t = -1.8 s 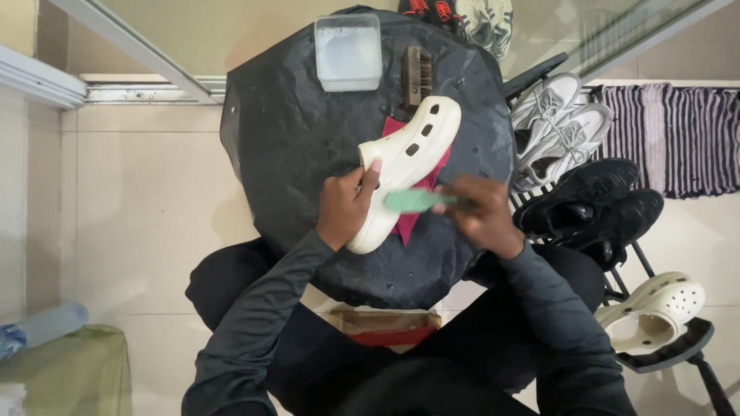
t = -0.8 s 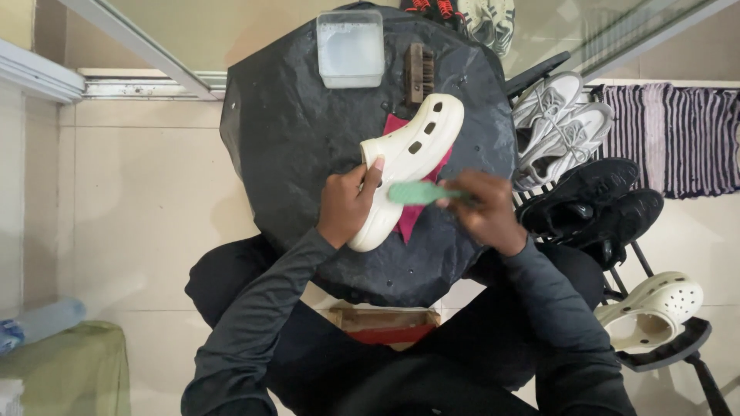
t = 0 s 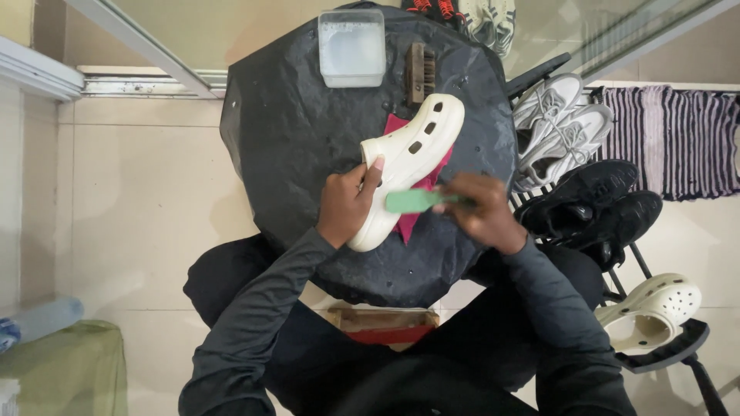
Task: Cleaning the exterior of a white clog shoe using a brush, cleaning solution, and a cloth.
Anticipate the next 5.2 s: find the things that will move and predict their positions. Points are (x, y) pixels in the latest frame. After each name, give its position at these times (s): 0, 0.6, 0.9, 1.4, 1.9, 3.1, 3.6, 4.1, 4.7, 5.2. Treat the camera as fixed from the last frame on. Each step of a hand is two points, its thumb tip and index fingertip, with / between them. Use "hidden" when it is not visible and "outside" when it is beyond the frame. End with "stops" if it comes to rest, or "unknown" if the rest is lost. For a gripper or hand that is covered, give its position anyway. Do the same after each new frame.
green scrub brush: (427, 201) (430, 196) (431, 195) (424, 212) (434, 192) (423, 204) (429, 197) (422, 208) (433, 196) (470, 159)
right hand: (432, 203)/(438, 197) (436, 204)/(439, 195) (438, 199)/(441, 195) (430, 211)/(434, 208) (439, 199)/(445, 189) (432, 208)/(432, 205) (432, 204)/(438, 195) (427, 215)/(434, 209) (438, 202)/(441, 196) (471, 168)/(482, 164)

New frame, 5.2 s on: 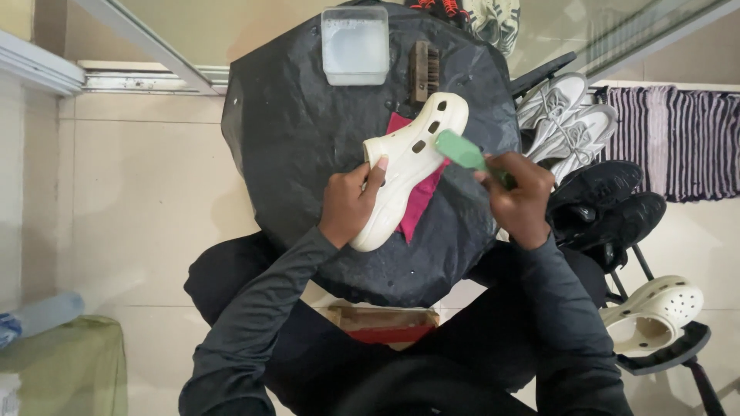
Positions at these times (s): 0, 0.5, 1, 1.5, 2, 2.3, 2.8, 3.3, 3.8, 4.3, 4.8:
green scrub brush: (474, 159) (448, 184) (482, 158) (460, 180) (455, 174) (435, 188) (433, 203) (423, 222) (432, 206) (438, 194) (431, 208)
right hand: (475, 168)/(486, 165) (448, 192)/(459, 184) (485, 167)/(495, 161) (461, 187)/(472, 175) (461, 180)/(467, 170) (451, 196)/(446, 191) (449, 204)/(445, 204) (435, 223)/(432, 222) (440, 210)/(440, 205) (442, 199)/(440, 195) (447, 223)/(435, 208)

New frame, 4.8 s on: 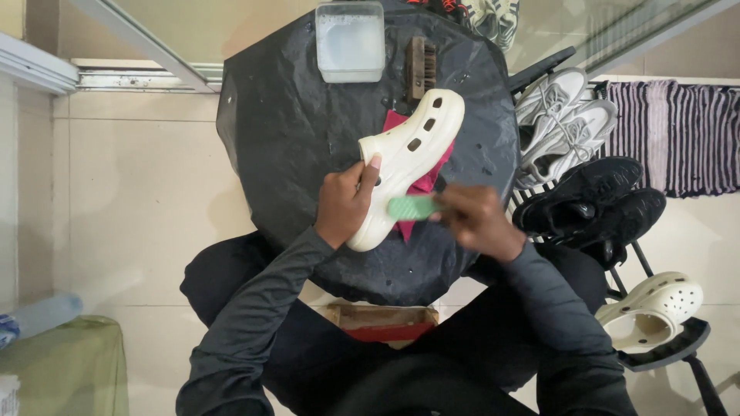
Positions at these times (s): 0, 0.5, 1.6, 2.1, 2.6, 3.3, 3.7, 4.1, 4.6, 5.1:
green scrub brush: (428, 207) (413, 233) (421, 213) (409, 230) (425, 202) (408, 234) (409, 234) (414, 229) (423, 209) (415, 223)
right hand: (444, 222)/(432, 206) (413, 236)/(414, 229) (425, 213)/(421, 214) (416, 228)/(411, 227) (423, 212)/(424, 191) (401, 245)/(397, 229) (400, 246)/(397, 227) (407, 237)/(405, 223) (417, 223)/(411, 197) (402, 238)/(399, 213)

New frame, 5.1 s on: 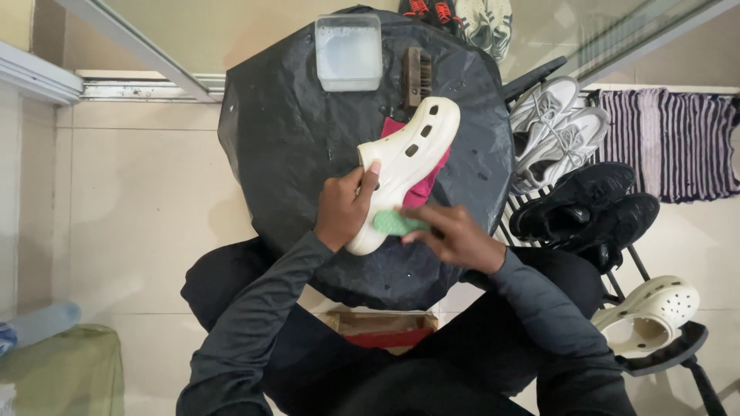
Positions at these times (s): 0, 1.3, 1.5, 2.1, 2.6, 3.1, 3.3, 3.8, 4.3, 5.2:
green scrub brush: (413, 226) (401, 240) (416, 211) (400, 243) (410, 224) (415, 218) (401, 240) (413, 219) (411, 224) (403, 241)
right hand: (400, 241)/(397, 217) (393, 255)/(383, 231) (407, 227)/(398, 198) (394, 257)/(382, 232) (404, 240)/(395, 214) (408, 233)/(398, 207) (396, 253)/(385, 229) (407, 233)/(397, 207) (405, 238)/(396, 214) (396, 253)/(385, 230)

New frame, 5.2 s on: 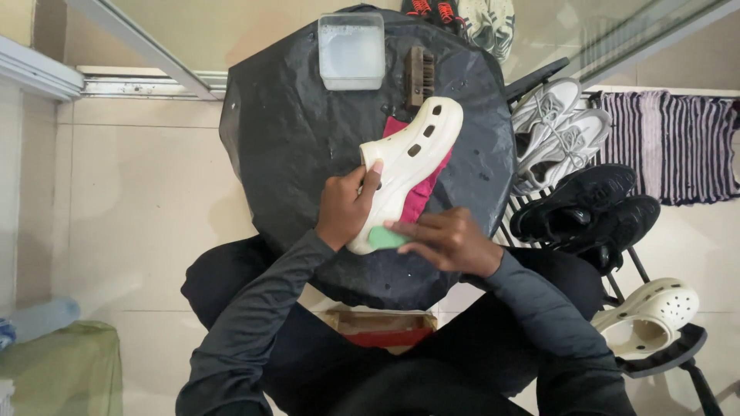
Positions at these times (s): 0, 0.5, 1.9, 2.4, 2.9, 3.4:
green scrub brush: (405, 239) (396, 249) (412, 224) (409, 228) (402, 239) (401, 239)
right hand: (398, 251)/(387, 228) (392, 261)/(378, 241) (405, 236)/(396, 210) (403, 243)/(395, 219) (396, 250)/(384, 227) (396, 250)/(384, 226)

